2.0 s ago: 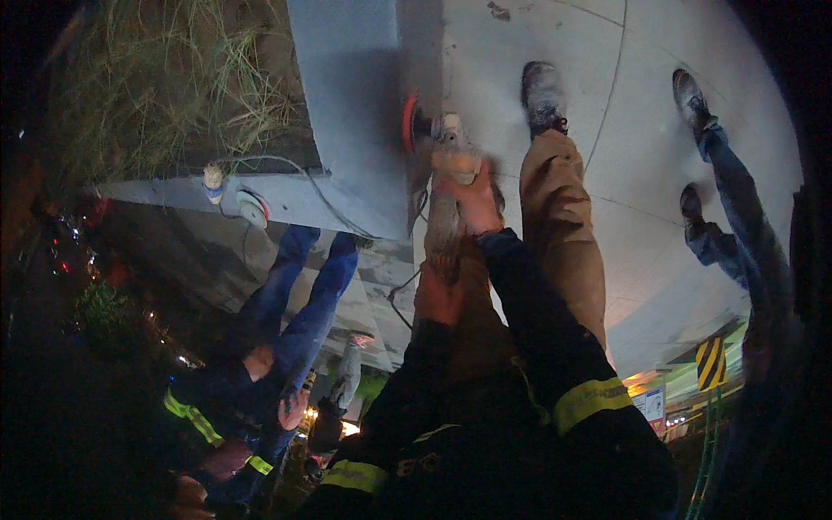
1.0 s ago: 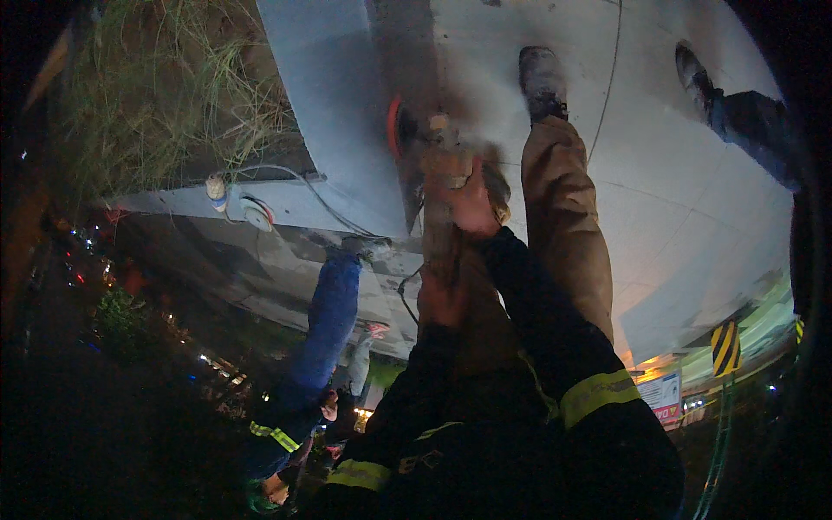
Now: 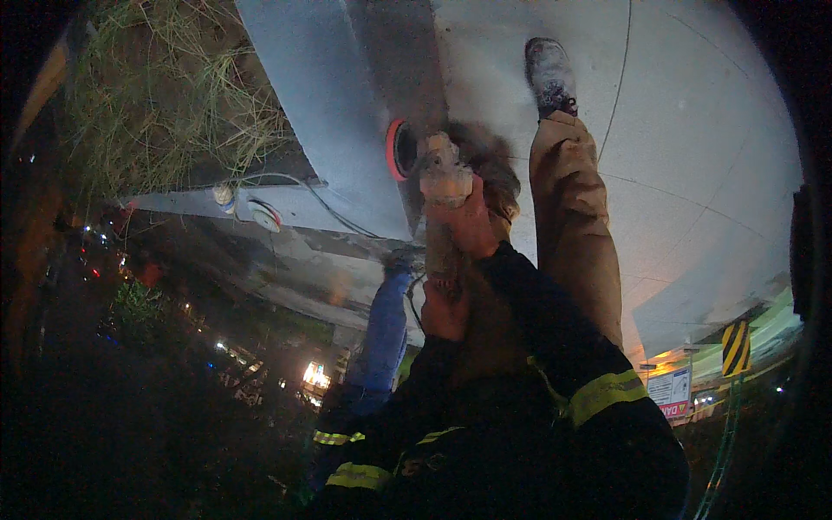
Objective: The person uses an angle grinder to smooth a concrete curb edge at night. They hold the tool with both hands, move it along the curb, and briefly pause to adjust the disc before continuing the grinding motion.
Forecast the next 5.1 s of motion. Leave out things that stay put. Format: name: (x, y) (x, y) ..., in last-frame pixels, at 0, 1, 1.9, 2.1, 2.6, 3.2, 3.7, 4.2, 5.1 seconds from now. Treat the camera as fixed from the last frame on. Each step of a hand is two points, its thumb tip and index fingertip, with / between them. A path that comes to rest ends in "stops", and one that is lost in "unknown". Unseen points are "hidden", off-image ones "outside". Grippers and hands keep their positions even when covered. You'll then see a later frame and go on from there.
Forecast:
angle grinder with red disc: (442, 186) (435, 163) (436, 147) (440, 159) (435, 147) (440, 145) (441, 132) (440, 119) (442, 129)
left hand: (468, 287)/(433, 280) (461, 274)/(425, 265) (465, 264)/(428, 252) (466, 269)/(432, 261) (466, 259)/(431, 252) (468, 262)/(431, 250) (472, 249)/(431, 242) (470, 237)/(430, 232) (476, 251)/(436, 244)
right hand: (426, 209)/(459, 175) (419, 191)/(448, 150) (418, 171)/(448, 133) (423, 180)/(453, 146) (418, 172)/(455, 133) (425, 167)/(453, 130) (421, 155)/(458, 114) (418, 139)/(453, 103) (422, 147)/(457, 106)

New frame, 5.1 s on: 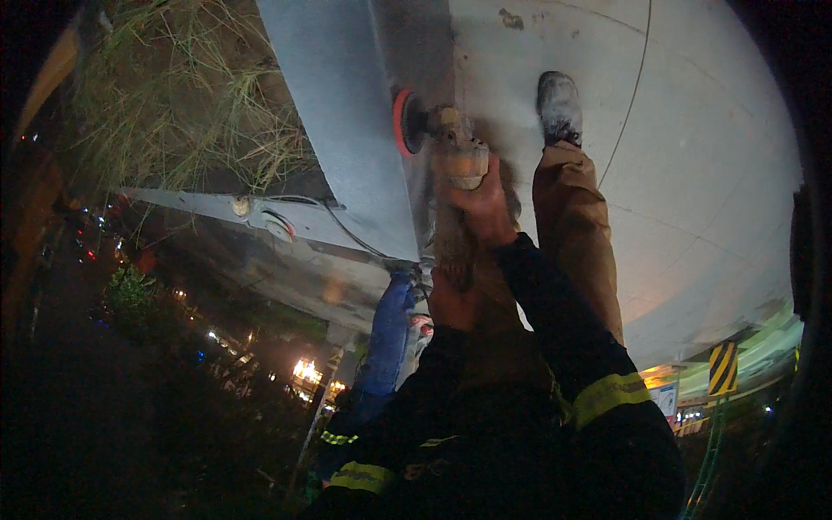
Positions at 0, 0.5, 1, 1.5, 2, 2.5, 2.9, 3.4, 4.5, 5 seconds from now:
angle grinder with red disc: (455, 166) (455, 177) (448, 205) (447, 182) (445, 189) (441, 178) (442, 178) (441, 170) (446, 180) (447, 180)
left hand: (477, 277)/(441, 267) (479, 281)/(443, 278) (469, 302)/(435, 287) (466, 285)/(431, 273) (468, 292)/(434, 280) (465, 279)/(432, 273) (466, 278)/(431, 272) (467, 272)/(431, 267) (470, 284)/(433, 269) (469, 280)/(439, 275)
right hand: (438, 188)/(471, 147) (439, 201)/(469, 161) (433, 226)/(465, 194) (431, 204)/(466, 168) (429, 218)/(463, 179) (427, 207)/(458, 169) (428, 208)/(460, 168) (426, 202)/(464, 159) (434, 209)/(464, 171) (434, 208)/(465, 173)

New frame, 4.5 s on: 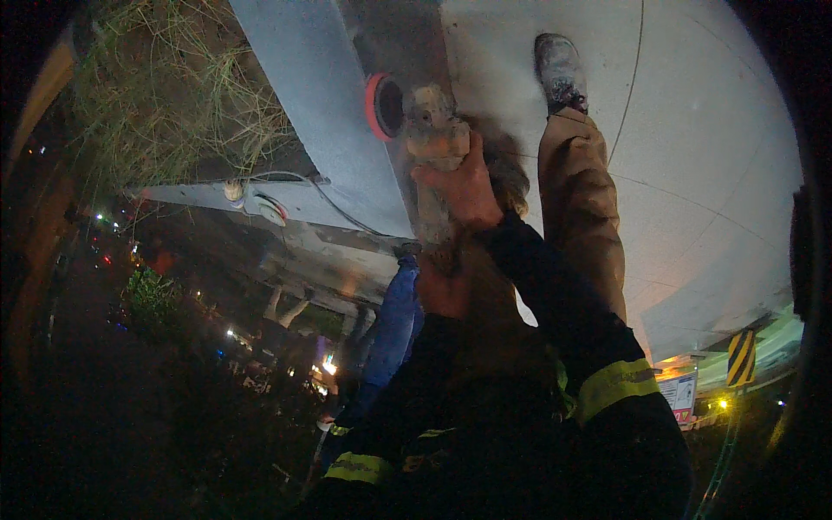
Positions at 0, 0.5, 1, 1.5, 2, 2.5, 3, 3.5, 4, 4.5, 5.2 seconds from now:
angle grinder with red disc: (433, 146) (434, 146) (438, 146) (439, 158) (441, 178) (442, 173) (440, 166) (432, 159) (431, 157) (429, 157) (431, 166)
left hand: (468, 260)/(427, 246) (467, 256)/(434, 252) (466, 253)/(434, 250) (471, 274)/(433, 257) (470, 281)/(434, 271) (470, 278)/(430, 264) (472, 271)/(434, 263) (465, 268)/(428, 257) (461, 264)/(424, 258) (464, 265)/(427, 265) (462, 267)/(422, 265)
right hand: (416, 174)/(450, 134) (417, 173)/(452, 136) (417, 169)/(455, 133) (418, 185)/(449, 146) (423, 206)/(456, 169) (424, 197)/(457, 162) (424, 192)/(454, 153) (416, 188)/(447, 148) (416, 188)/(451, 144) (413, 188)/(451, 141) (416, 195)/(450, 152)

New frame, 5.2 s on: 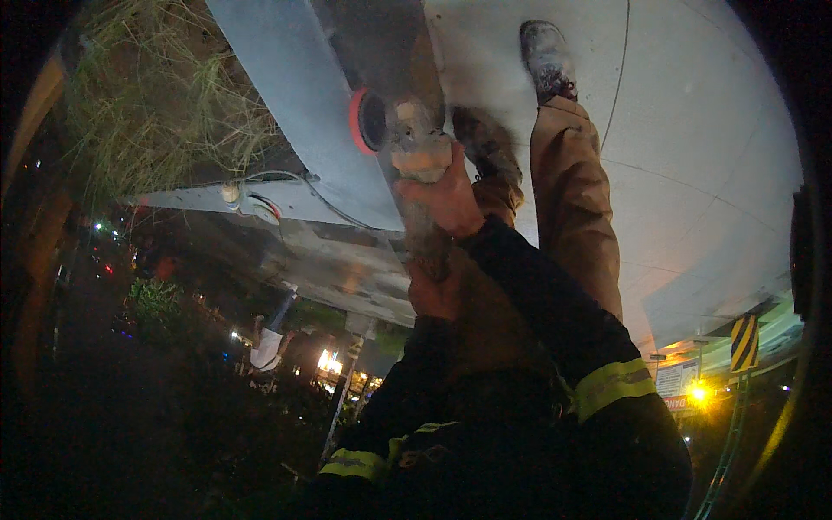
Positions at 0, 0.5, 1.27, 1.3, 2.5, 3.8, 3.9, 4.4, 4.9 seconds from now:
angle grinder with red disc: (417, 159) (417, 158) (429, 166) (429, 167) (453, 164) (430, 164) (432, 179) (427, 159) (432, 182)
left hand: (454, 258)/(414, 257) (456, 265)/(416, 258) (459, 262)/(427, 262) (461, 266)/(428, 265) (471, 278)/(442, 264) (458, 267)/(426, 259) (460, 274)/(429, 266) (459, 261)/(427, 254) (461, 280)/(430, 273)
right hand: (401, 188)/(435, 143) (400, 187)/(433, 144) (412, 188)/(444, 151) (413, 192)/(444, 155) (447, 174)/(469, 144) (415, 152)/(431, 104) (416, 165)/(431, 116) (409, 150)/(428, 94) (415, 175)/(433, 123)

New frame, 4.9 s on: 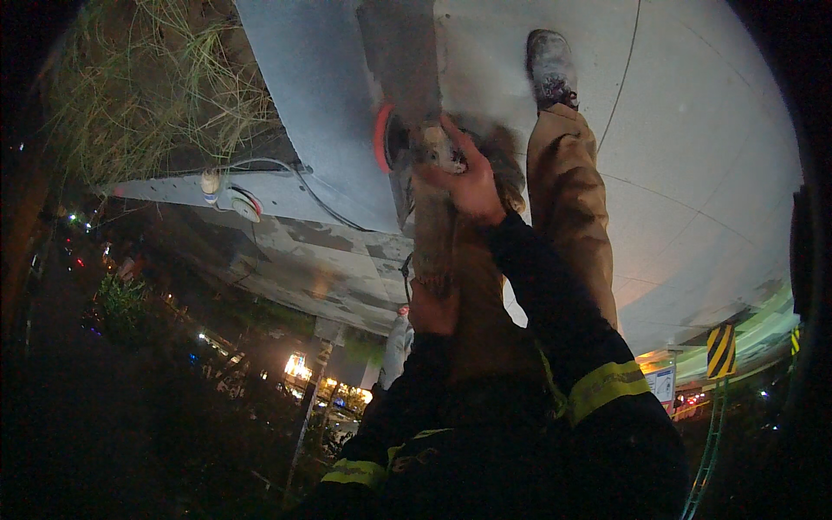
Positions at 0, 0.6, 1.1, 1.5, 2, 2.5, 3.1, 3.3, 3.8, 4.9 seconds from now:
angle grinder with red disc: (433, 182) (435, 166) (434, 164) (435, 167) (435, 161) (434, 157) (437, 163) (434, 171) (431, 171) (435, 156)
left hand: (456, 287)/(422, 279) (461, 276)/(428, 268) (462, 269)/(428, 267) (461, 268)/(426, 262) (461, 263)/(425, 257) (458, 261)/(424, 255) (462, 262)/(429, 255) (463, 264)/(428, 260) (461, 260)/(422, 262) (458, 258)/(424, 255)
right hand: (421, 172)/(442, 119) (425, 153)/(446, 102) (423, 156)/(442, 99) (420, 156)/(441, 99) (421, 149)/(442, 90) (419, 147)/(442, 86) (421, 150)/(442, 92) (419, 161)/(439, 99) (416, 161)/(436, 98) (419, 149)/(443, 89)

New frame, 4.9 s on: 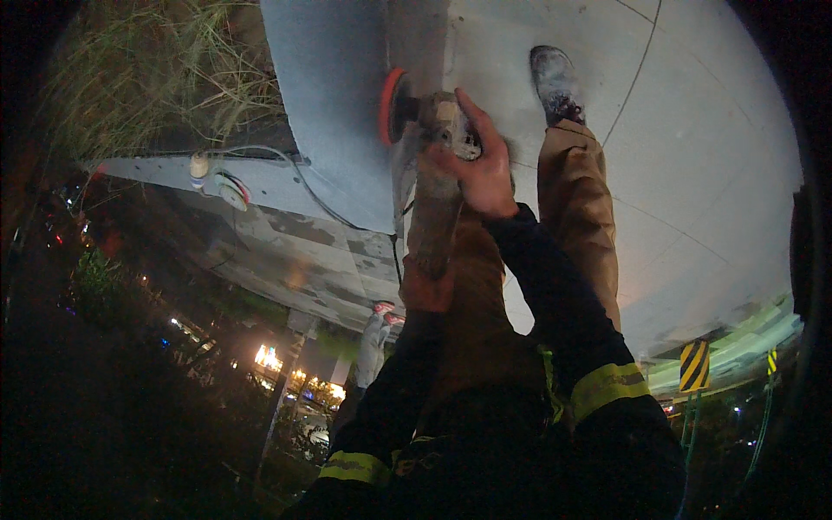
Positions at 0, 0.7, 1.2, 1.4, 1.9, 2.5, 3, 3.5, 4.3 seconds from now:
angle grinder with red disc: (439, 160) (440, 156) (431, 177) (433, 186) (433, 174) (427, 166) (429, 164) (426, 161) (438, 155)
right hand: (430, 152)/(460, 93) (430, 151)/(458, 91) (424, 168)/(452, 109) (425, 177)/(451, 122) (428, 164)/(454, 109) (422, 156)/(448, 94) (424, 153)/(449, 96) (423, 147)/(453, 88) (430, 136)/(438, 87)

